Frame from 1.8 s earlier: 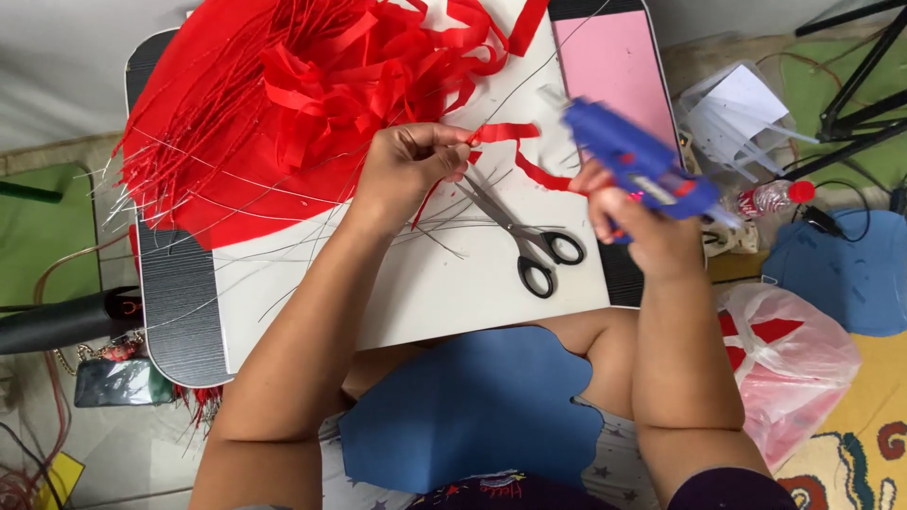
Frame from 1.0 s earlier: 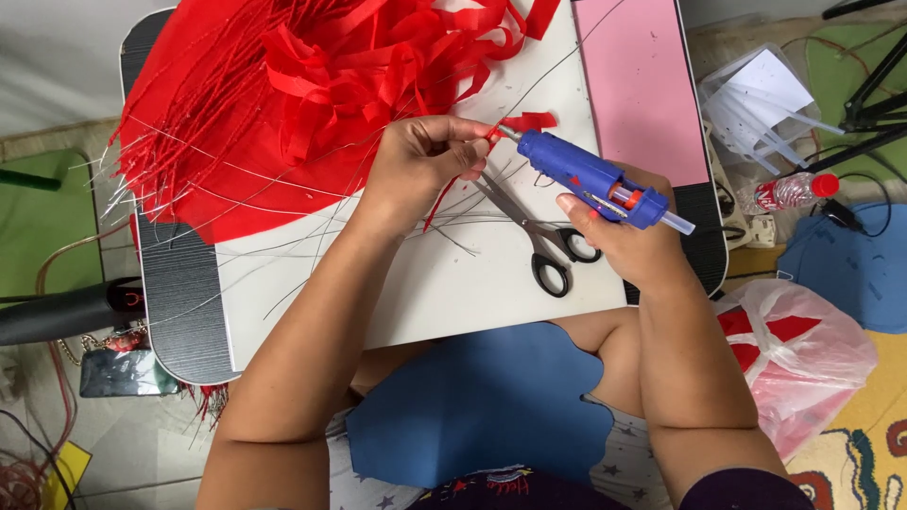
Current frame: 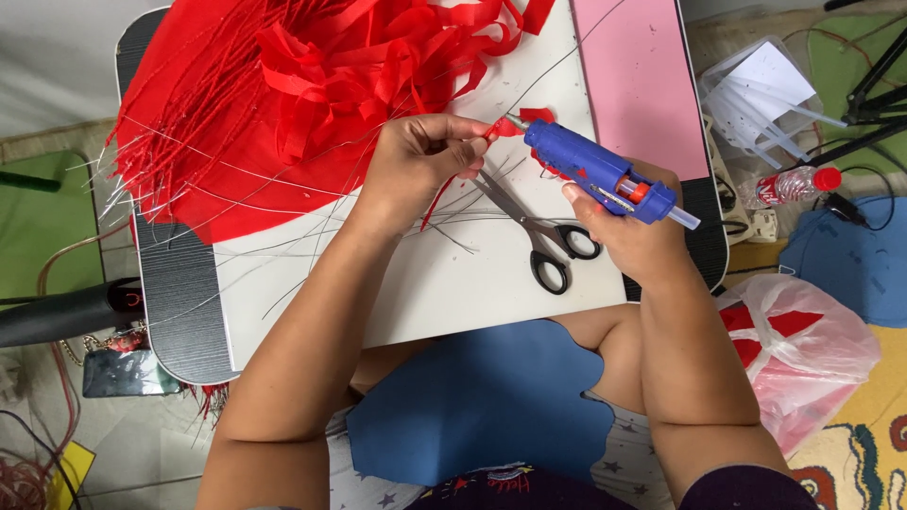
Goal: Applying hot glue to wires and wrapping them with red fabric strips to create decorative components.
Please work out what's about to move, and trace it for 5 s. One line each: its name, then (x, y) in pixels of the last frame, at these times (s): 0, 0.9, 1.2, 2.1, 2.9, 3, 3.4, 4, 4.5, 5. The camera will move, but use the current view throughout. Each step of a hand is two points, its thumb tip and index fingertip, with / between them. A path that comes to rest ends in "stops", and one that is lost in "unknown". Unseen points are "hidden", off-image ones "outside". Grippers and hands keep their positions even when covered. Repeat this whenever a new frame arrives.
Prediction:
blue hot glue gun: (592, 169) (590, 173) (590, 171) (602, 163) (588, 173) (586, 176) (582, 173) (651, 119) (641, 145) (641, 145)
left hand: (485, 147)/(486, 134) (486, 149)/(487, 134) (483, 150)/(487, 136) (482, 153)/(487, 135) (485, 154)/(487, 136) (484, 153)/(488, 136) (486, 153)/(488, 138) (479, 146)/(489, 133) (467, 138)/(477, 122) (463, 149)/(474, 131)
right hand: (577, 184)/(596, 220) (566, 196)/(577, 230) (567, 186)/(580, 206) (578, 177)/(591, 208) (572, 184)/(595, 191) (570, 185)/(592, 194) (577, 182)/(588, 188) (640, 157)/(675, 125) (668, 299)/(668, 295) (679, 243)/(692, 258)

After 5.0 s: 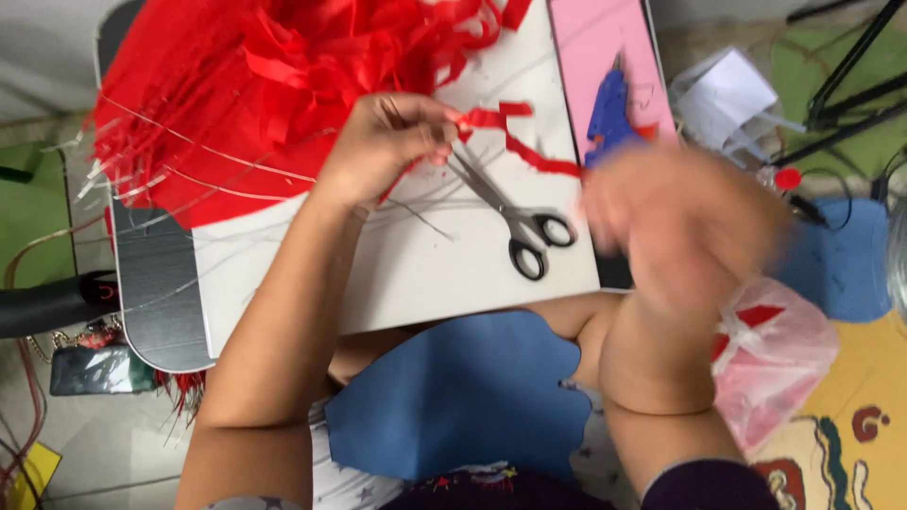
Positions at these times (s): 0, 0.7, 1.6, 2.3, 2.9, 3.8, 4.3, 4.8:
thin wire wrapped with a red fabric strip: (458, 125) (474, 130) (501, 145) (514, 144) (508, 148) (505, 130) (510, 152) (512, 146)
left hand: (450, 136)/(461, 120) (466, 148)/(472, 128) (478, 160)/(492, 147) (494, 159)/(499, 150) (483, 158)/(493, 155) (471, 140)/(482, 127) (486, 160)/(493, 167) (485, 154)/(497, 144)
right hand: (650, 235)/(662, 249) (509, 127)/(512, 128) (530, 134)/(538, 131) (534, 137)/(542, 134) (528, 140)/(543, 142) (556, 119)/(572, 125) (534, 149)/(539, 149) (546, 133)/(538, 136)

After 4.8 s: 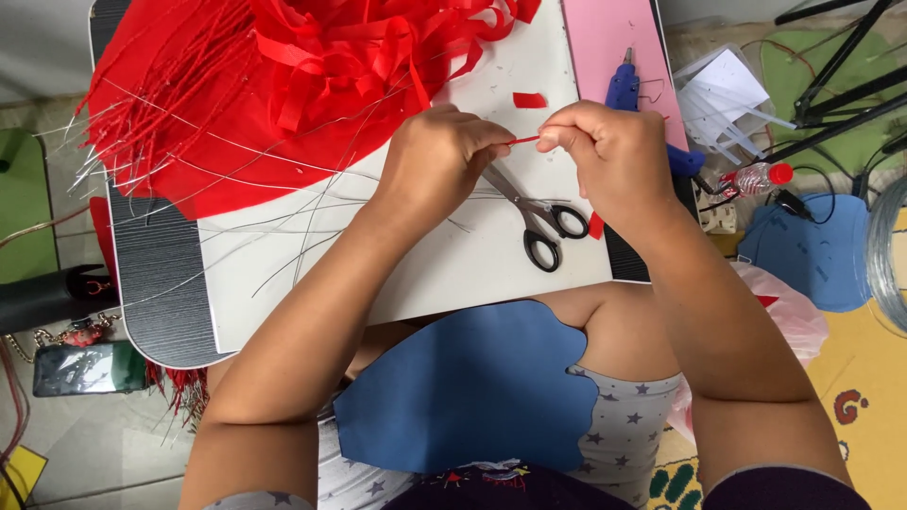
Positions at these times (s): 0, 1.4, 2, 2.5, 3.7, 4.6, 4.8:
thin wire wrapped with a red fabric strip: (519, 140) (492, 160) (461, 188) (460, 195) (517, 163) (517, 167) (511, 173)
left hand: (492, 149)/(504, 139) (484, 109)/(494, 116) (467, 103)/(487, 122) (458, 96)/(493, 110) (519, 184)/(515, 180) (524, 185)/(512, 185) (517, 171)/(517, 178)
right hand: (553, 128)/(545, 131) (506, 209)/(500, 199) (478, 238)/(474, 241) (476, 245)/(469, 233) (511, 207)/(509, 213) stops

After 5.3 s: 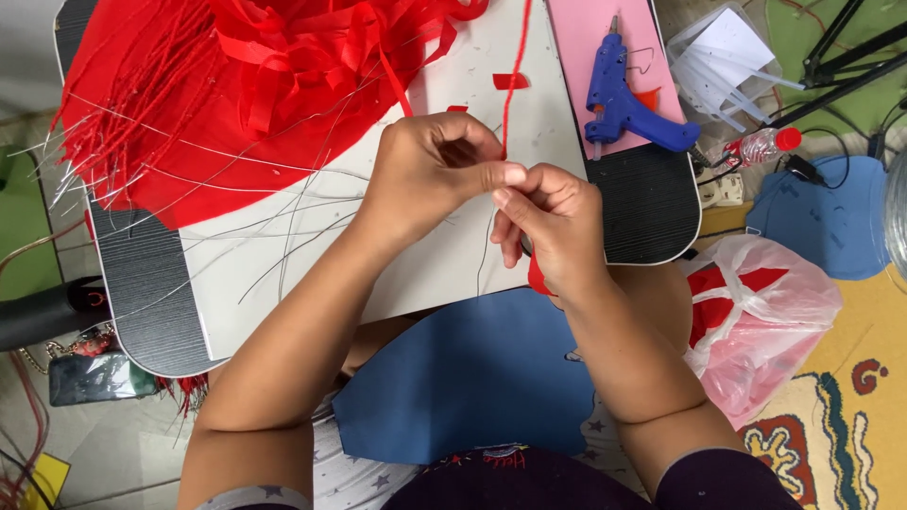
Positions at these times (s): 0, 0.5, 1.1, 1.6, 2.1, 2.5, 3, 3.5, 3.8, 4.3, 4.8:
thin wire wrapped with a red fabric strip: (505, 150) (491, 147) (492, 152) (490, 145) (498, 145) (485, 145) (489, 145) (494, 147) (490, 143) (502, 143) (494, 144)
left hand: (518, 174)/(500, 167) (495, 158)/(502, 157) (502, 154)/(502, 159) (507, 172)/(496, 157) (506, 160)/(525, 133) (497, 144)/(519, 121) (507, 166)/(507, 131) (498, 145)/(519, 108) (501, 147)/(502, 137) (501, 156)/(511, 131) (497, 139)/(504, 140)

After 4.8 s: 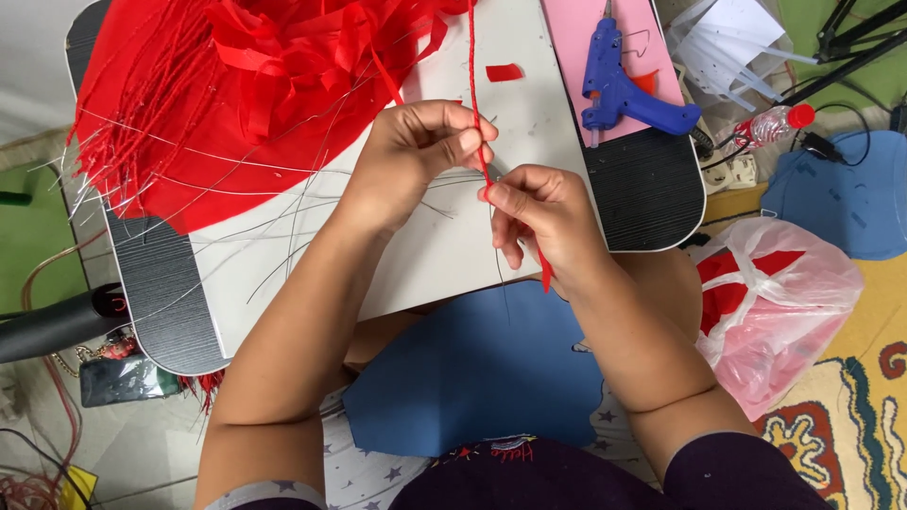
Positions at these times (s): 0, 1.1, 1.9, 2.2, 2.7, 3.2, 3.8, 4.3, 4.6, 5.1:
thin wire wrapped with a red fabric strip: (479, 142) (468, 213) (489, 131) (491, 129) (469, 102) (490, 117) (491, 126) (488, 132) (494, 141) (513, 162)
left hand: (480, 137)/(488, 137) (443, 194)/(484, 172) (483, 143)/(500, 121) (480, 148)/(501, 119) (464, 115)/(474, 101) (471, 130)/(483, 115) (480, 139)/(483, 122) (475, 145)/(480, 128) (480, 154)/(488, 140) (504, 158)/(515, 163)
right hand: (494, 186)/(492, 204) (500, 233)/(504, 249) (535, 97)/(528, 101) (526, 95)/(526, 104) (512, 104)/(515, 86) (509, 114)/(511, 107) (514, 127)/(513, 121) (516, 134)/(510, 98) (519, 126)/(499, 119) (536, 135)/(529, 146)

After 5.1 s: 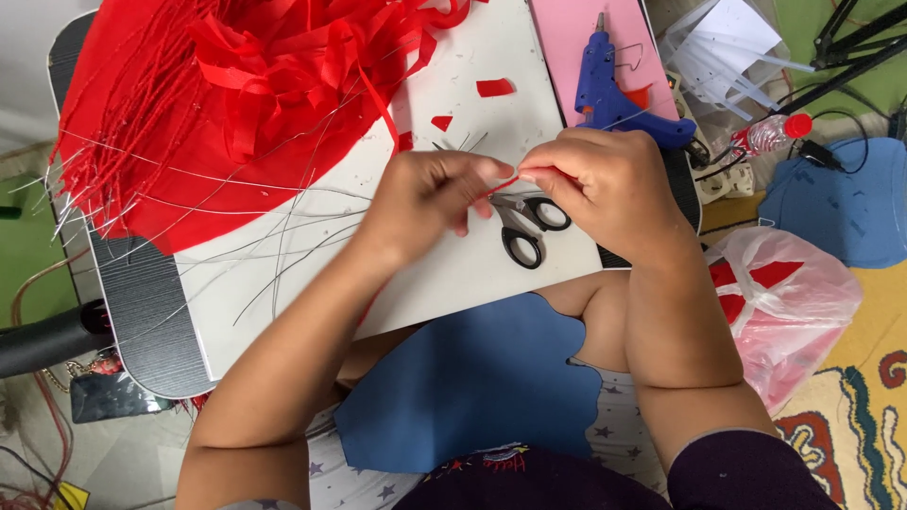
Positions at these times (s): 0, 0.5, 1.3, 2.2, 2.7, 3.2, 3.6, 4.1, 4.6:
thin wire wrapped with a red fabric strip: (503, 184) (487, 183) (478, 127) (463, 128) (462, 106) (420, 164) (434, 82) (451, 99) (459, 96)
left hand: (494, 180)/(506, 185) (454, 170)/(454, 184) (498, 143)/(482, 145) (481, 98)/(456, 90) (460, 127)/(466, 118) (444, 118)/(465, 111) (435, 92)/(436, 77) (443, 109)/(453, 97) (452, 128)/(452, 88)
right hand: (525, 158)/(519, 168) (529, 163)/(530, 186) (486, 163)/(490, 177) (463, 181)/(470, 199) (476, 154)/(474, 155) (475, 83)/(477, 111) (474, 33)/(458, 48) (477, 81)/(463, 63) (483, 83)/(481, 78)

